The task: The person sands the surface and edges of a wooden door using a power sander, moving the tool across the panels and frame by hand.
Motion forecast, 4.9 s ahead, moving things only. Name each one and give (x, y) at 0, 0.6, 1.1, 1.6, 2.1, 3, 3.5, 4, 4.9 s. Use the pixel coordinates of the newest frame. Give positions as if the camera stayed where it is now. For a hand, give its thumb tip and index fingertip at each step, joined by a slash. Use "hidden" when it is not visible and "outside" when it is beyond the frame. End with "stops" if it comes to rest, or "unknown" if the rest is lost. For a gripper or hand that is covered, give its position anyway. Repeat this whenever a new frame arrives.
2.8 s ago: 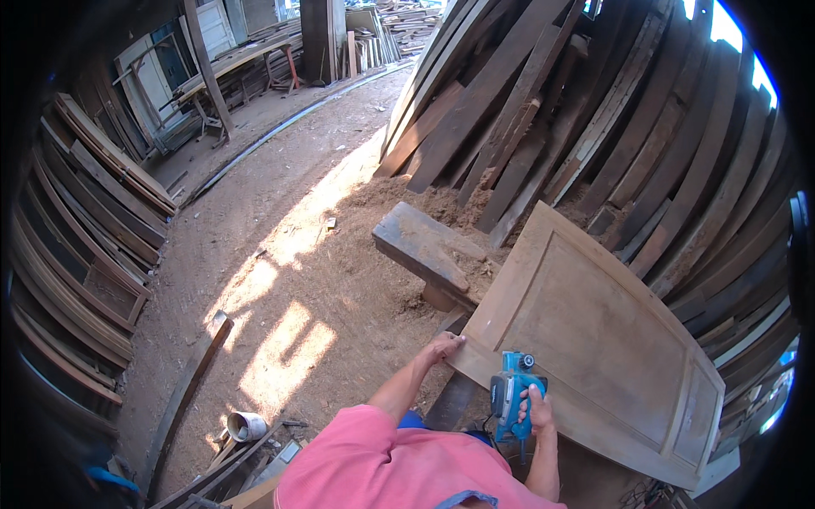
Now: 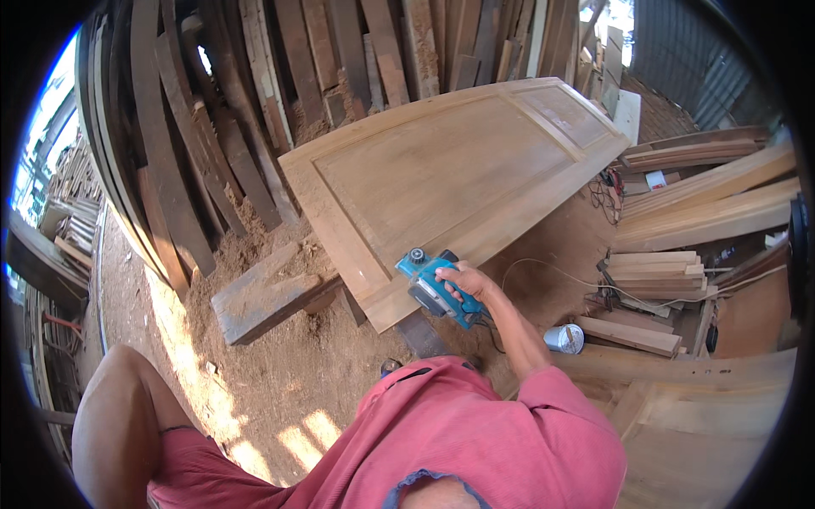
blue electric hand planer: (439, 288) (397, 308) (356, 255) (326, 202) (304, 175) (371, 306) (332, 258) (292, 191) (320, 230)
black power cord: (493, 336) (446, 308) (405, 309) (385, 266) (373, 250) (420, 298) (374, 306) (357, 255) (379, 278)
right hand: (433, 268)/(436, 280) (399, 303)/(406, 319) (352, 242)/(363, 262) (315, 182)/(327, 199) (293, 150)/(302, 166) (374, 311)/(380, 321) (328, 250)/(337, 266) (280, 171)/(290, 187) (313, 215)/(323, 229)

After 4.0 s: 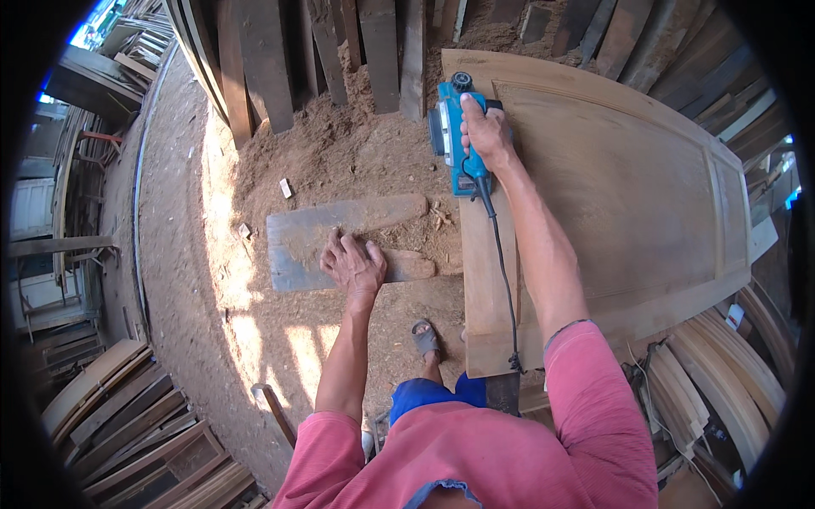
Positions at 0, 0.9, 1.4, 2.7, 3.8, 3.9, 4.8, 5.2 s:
blue electric hand planer: (463, 134) (484, 232) (485, 330) (550, 325) (611, 418) (623, 403) (506, 301) (506, 297)
black power cord: (507, 286) (518, 346) (546, 397) (578, 421) (538, 429) (540, 445) (465, 387) (459, 378)
left hand: (370, 246)/(350, 235) (364, 239)/(346, 231) (366, 237)/(345, 226) (448, 269)/(458, 269) (471, 352)/(459, 345) (446, 359)/(436, 349) (313, 377)/(315, 382) (274, 322)/(277, 326)
right hand: (461, 96)/(463, 123) (488, 209)/(487, 228) (485, 330)/(479, 331) (558, 317)/(541, 326) (643, 427)/(630, 413) (658, 409)/(643, 393) (533, 261)/(522, 276) (543, 255)/(528, 275)

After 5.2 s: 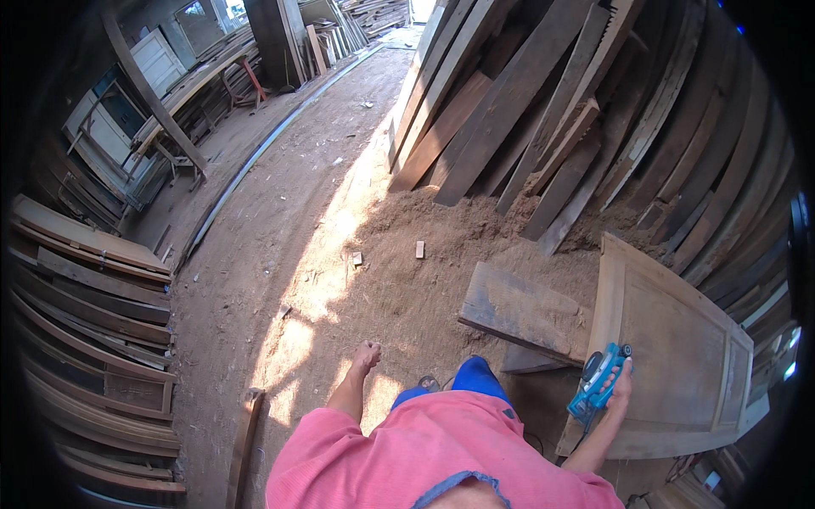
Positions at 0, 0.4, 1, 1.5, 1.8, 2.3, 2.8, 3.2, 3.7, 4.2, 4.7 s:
blue electric hand planer: (599, 382) (602, 386) (597, 370) (585, 363) (589, 365) (586, 358) (583, 352) (585, 335) (585, 324) (592, 320) (580, 323)
black power cord: (543, 438) (540, 430) (532, 397) (521, 378) (534, 381) hidden hidden hidden (537, 312) (554, 294) (542, 297)
left hand: (378, 345)/(378, 350) (421, 292)/(417, 294) (487, 293)/(485, 275) (483, 296)/(480, 289) (448, 276)/(445, 278) (388, 210)/(382, 216) (433, 243)/(426, 247) (459, 205)/(459, 201) (570, 259)/(587, 258) (597, 255)/(605, 240) (600, 253)/(589, 250)
right hand: (631, 356)/(616, 370) (635, 359)/(620, 373) (633, 350)/(618, 362) (618, 347)/(601, 359) (623, 349)/(604, 360) (627, 348)/(607, 356) (620, 339)/(603, 346) (614, 321)/(596, 328) (601, 319)/(586, 321) (603, 316)/(590, 321) (588, 336)/(573, 332)

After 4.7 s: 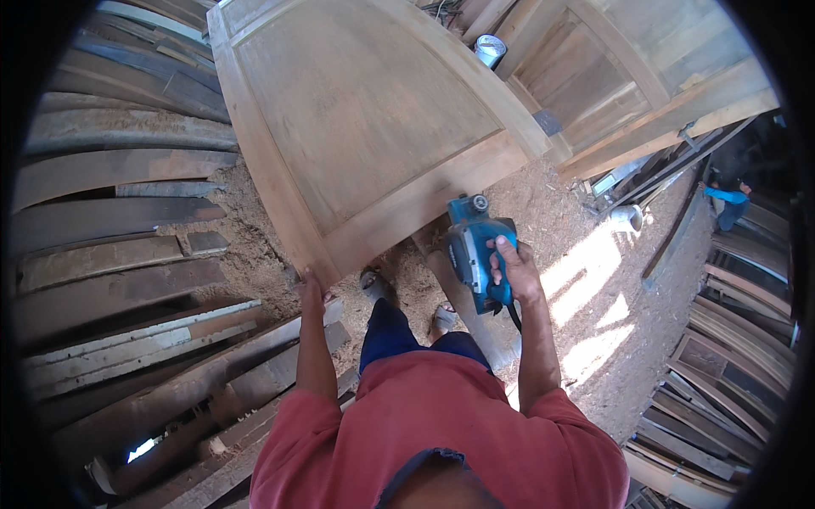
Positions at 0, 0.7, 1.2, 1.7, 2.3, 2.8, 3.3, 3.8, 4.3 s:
blue electric hand planer: (481, 255) (608, 264) (616, 314) (617, 295) (530, 167) (349, 269) (359, 291) (290, 206) (338, 292)
black power cord: (516, 318) (523, 256) (534, 283) (590, 184) (452, 252) (449, 195) (447, 209) (441, 207) (437, 211)
left hand: (308, 268)/(310, 277) (414, 286)/(418, 292) (556, 206)/(555, 221) (634, 43)/(634, 45) (448, 267)/(448, 264) (316, 321)/(304, 318) (307, 285)/(299, 283) (303, 282)/(299, 280) (298, 271)/(308, 263)
right hand: (497, 238)/(489, 251) (648, 264)/(635, 264) (650, 327)/(637, 319) (642, 305)/(635, 298) (556, 204)/(548, 174) (346, 269)/(349, 276) (350, 307)/(356, 312) (267, 194)/(278, 208) (323, 311)/(336, 310)

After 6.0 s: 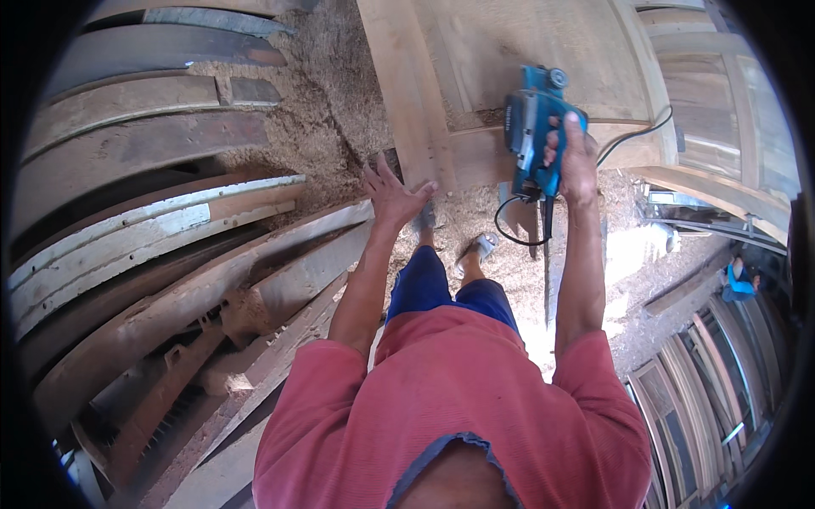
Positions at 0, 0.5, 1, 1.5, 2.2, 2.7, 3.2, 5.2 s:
blue electric hand planer: (541, 132) (579, 130) (565, 116) (567, 114) (556, 112) stops
black power cord: (606, 150) (623, 134) (612, 142) (617, 140) (589, 139) stops
left hand: (429, 186)/(376, 155) (417, 188)/(383, 145) (418, 196)/(395, 154) (419, 198)/(396, 154) (422, 215)/(391, 196) (543, 249)/(515, 237) (510, 222)/(490, 212) (577, 261)/(548, 273)
right hand: (566, 112)/(549, 122) (610, 103)/(592, 109) (591, 89)/(574, 98) (594, 97)/(580, 105) (625, 259)/(624, 254) (576, 364)/(572, 362) (569, 373)/(564, 371) (647, 168)/(648, 176)

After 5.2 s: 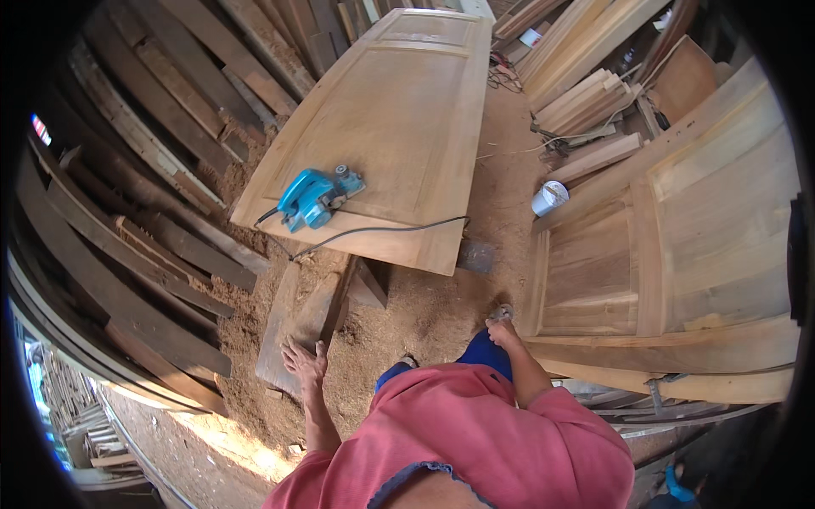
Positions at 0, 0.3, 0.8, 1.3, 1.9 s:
left hand: (325, 347)/(292, 336) (415, 251)/(397, 227) (464, 204)/(441, 183) (477, 145)/(459, 125) (475, 106)/(461, 88)
right hand: (487, 323)/(488, 333) (516, 309)/(518, 318) (573, 278)/(571, 282) (561, 218)/(561, 224) (606, 145)/(606, 153)

